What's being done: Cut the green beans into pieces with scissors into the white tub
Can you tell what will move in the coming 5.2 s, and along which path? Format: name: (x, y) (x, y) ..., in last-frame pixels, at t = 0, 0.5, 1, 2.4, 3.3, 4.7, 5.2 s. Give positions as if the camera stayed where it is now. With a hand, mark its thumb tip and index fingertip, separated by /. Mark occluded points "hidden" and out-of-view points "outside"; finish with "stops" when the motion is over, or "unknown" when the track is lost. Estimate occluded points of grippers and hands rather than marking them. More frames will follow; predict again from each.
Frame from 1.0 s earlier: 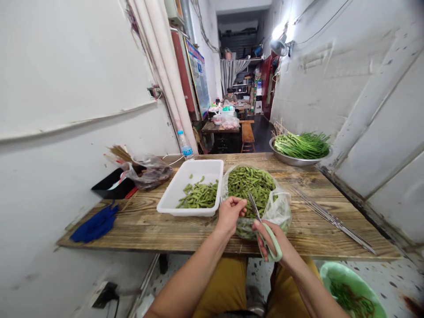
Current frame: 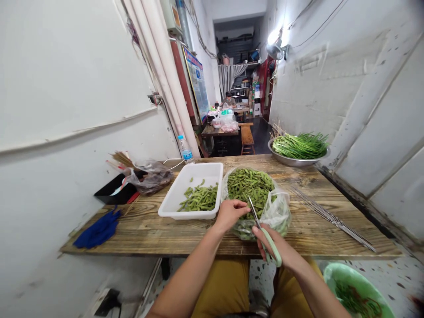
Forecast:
scissors with pale green handles: (259, 225) (257, 227) (258, 226) (257, 226) (268, 221) (262, 225) (262, 223)
green bean pod: hidden hidden hidden hidden hidden (248, 208) (244, 201)
left hand: (250, 209)/(249, 206) (247, 208)/(247, 211) (249, 207)/(249, 206) (249, 207)/(243, 204) (232, 194)/(237, 192) (251, 207)/(251, 213) (248, 199)/(246, 199)
right hand: (252, 227)/(257, 239) (249, 231)/(256, 240) (250, 229)/(253, 235) (250, 231)/(254, 238) (271, 219)/(259, 227) (255, 229)/(260, 240) (258, 227)/(256, 233)

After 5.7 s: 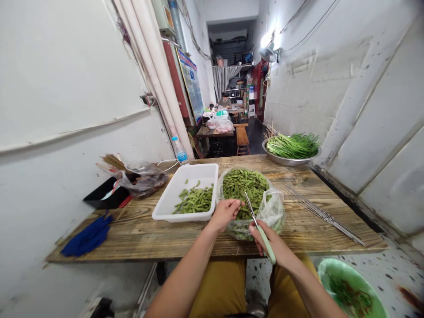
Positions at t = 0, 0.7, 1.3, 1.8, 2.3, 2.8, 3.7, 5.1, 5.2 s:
green bean pod: (239, 208) (209, 190) hidden hidden hidden hidden hidden hidden hidden
green bean pod: hidden hidden (236, 203) (243, 208) (243, 210) (238, 203) hidden hidden hidden
left hand: (244, 201)/(245, 208) (214, 192)/(214, 187) (235, 204)/(239, 202) (245, 207)/(245, 210) (247, 209)/(245, 212) (241, 200)/(239, 200) (224, 188)/(226, 187) (240, 193)/(234, 193) (242, 195)/(235, 194)
right hand: (248, 229)/(250, 232) (256, 222)/(256, 229) (255, 225)/(257, 237) (248, 230)/(251, 237) (250, 233)/(255, 238) (254, 229)/(253, 241) (261, 217)/(251, 223) (257, 221)/(251, 228) (256, 221)/(250, 228)

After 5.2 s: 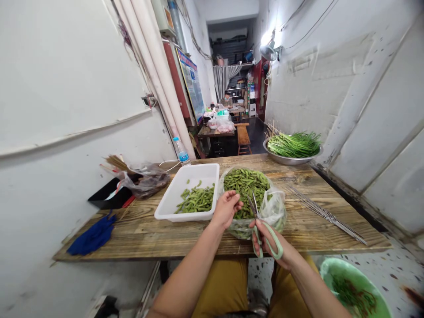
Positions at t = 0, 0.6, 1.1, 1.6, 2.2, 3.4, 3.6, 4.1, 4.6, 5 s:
green bean pod: (239, 200) (249, 207) (202, 194) hidden hidden hidden hidden hidden hidden hidden
green bean pod: hidden hidden hidden hidden (243, 206) (215, 193) hidden hidden hidden hidden
left hand: (242, 194)/(236, 193) (250, 202)/(242, 205) (208, 193)/(206, 190) (232, 185)/(234, 188) (247, 204)/(247, 208) (222, 193)/(220, 192) (214, 185)/(215, 181) (236, 188)/(236, 189) (245, 204)/(244, 199) (246, 205)/(242, 204)
right hand: (256, 219)/(251, 226) (254, 219)/(254, 230) (262, 210)/(254, 217) (258, 211)/(254, 220) (247, 225)/(253, 232) (253, 214)/(248, 223) (256, 213)/(250, 222) (255, 217)/(250, 225) (246, 222)/(250, 232) (243, 224)/(250, 233)

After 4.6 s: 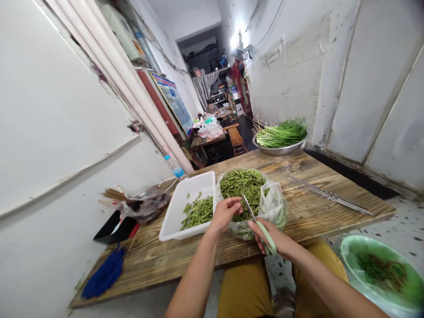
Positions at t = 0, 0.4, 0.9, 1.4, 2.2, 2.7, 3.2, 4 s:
scissors with pale green handles: (255, 220) (254, 220) (253, 217) (253, 218) (250, 218) (256, 216) (244, 199) (251, 194)
green bean pod: (240, 206) (241, 210) (238, 205) (237, 209) (201, 205) hidden hidden hidden
left hand: (243, 204)/(242, 200) (244, 206)/(240, 205) (238, 199)/(235, 199) (237, 201)/(233, 205) (209, 201)/(207, 201) (227, 191)/(230, 193) (241, 202)/(243, 197) (242, 206)/(245, 202)
right hand: (246, 222)/(253, 231) (245, 225)/(254, 232) (249, 217)/(250, 229) (246, 220)/(250, 230) (246, 220)/(247, 231) (252, 214)/(251, 227) (240, 199)/(242, 206) (242, 198)/(248, 200)

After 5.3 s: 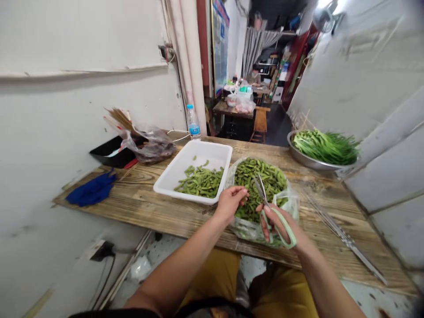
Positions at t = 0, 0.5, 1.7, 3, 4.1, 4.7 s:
scissors with pale green handles: (266, 205) (263, 211) (270, 200) (279, 200) (277, 201) (272, 202)
green bean pod: (246, 194) (246, 194) (259, 186) hidden hidden hidden
green bean pod: hidden hidden hidden (257, 179) (259, 188) (261, 191)
left hand: (249, 190)/(247, 191) (251, 191)/(249, 191) (263, 179)/(253, 183) (260, 174)/(262, 179) (262, 181)/(256, 183) (261, 186)/(254, 187)
right hand: (262, 208)/(258, 216) (254, 221)/(256, 221) (264, 199)/(264, 210) (273, 199)/(274, 210) (272, 197)/(267, 208) (266, 201)/(267, 212)

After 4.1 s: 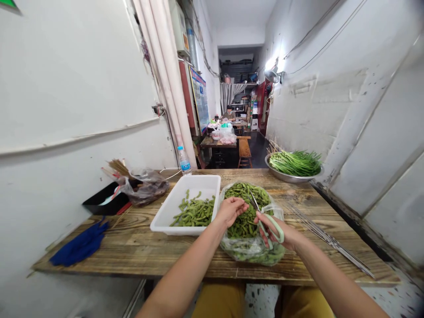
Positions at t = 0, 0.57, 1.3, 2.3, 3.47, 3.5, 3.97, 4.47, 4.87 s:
scissors with pale green handles: (260, 214) (257, 216) (263, 213) (254, 220) (254, 221) (254, 221) (261, 213) (260, 218) (259, 220)
left hand: (247, 199)/(242, 202) (246, 204)/(241, 206) (237, 198)/(237, 201) (244, 205)/(242, 205) (246, 207)/(242, 208) (245, 207)/(242, 208) (232, 200)/(238, 199) (242, 196)/(243, 196) (246, 199)/(241, 200)
right hand: (256, 212)/(255, 222) (251, 216)/(255, 226) (260, 212)/(258, 224) (246, 220)/(253, 232) (246, 225)/(256, 235) (246, 226)/(256, 236) (260, 211)/(255, 223) (258, 214)/(255, 225) (254, 217)/(252, 228)

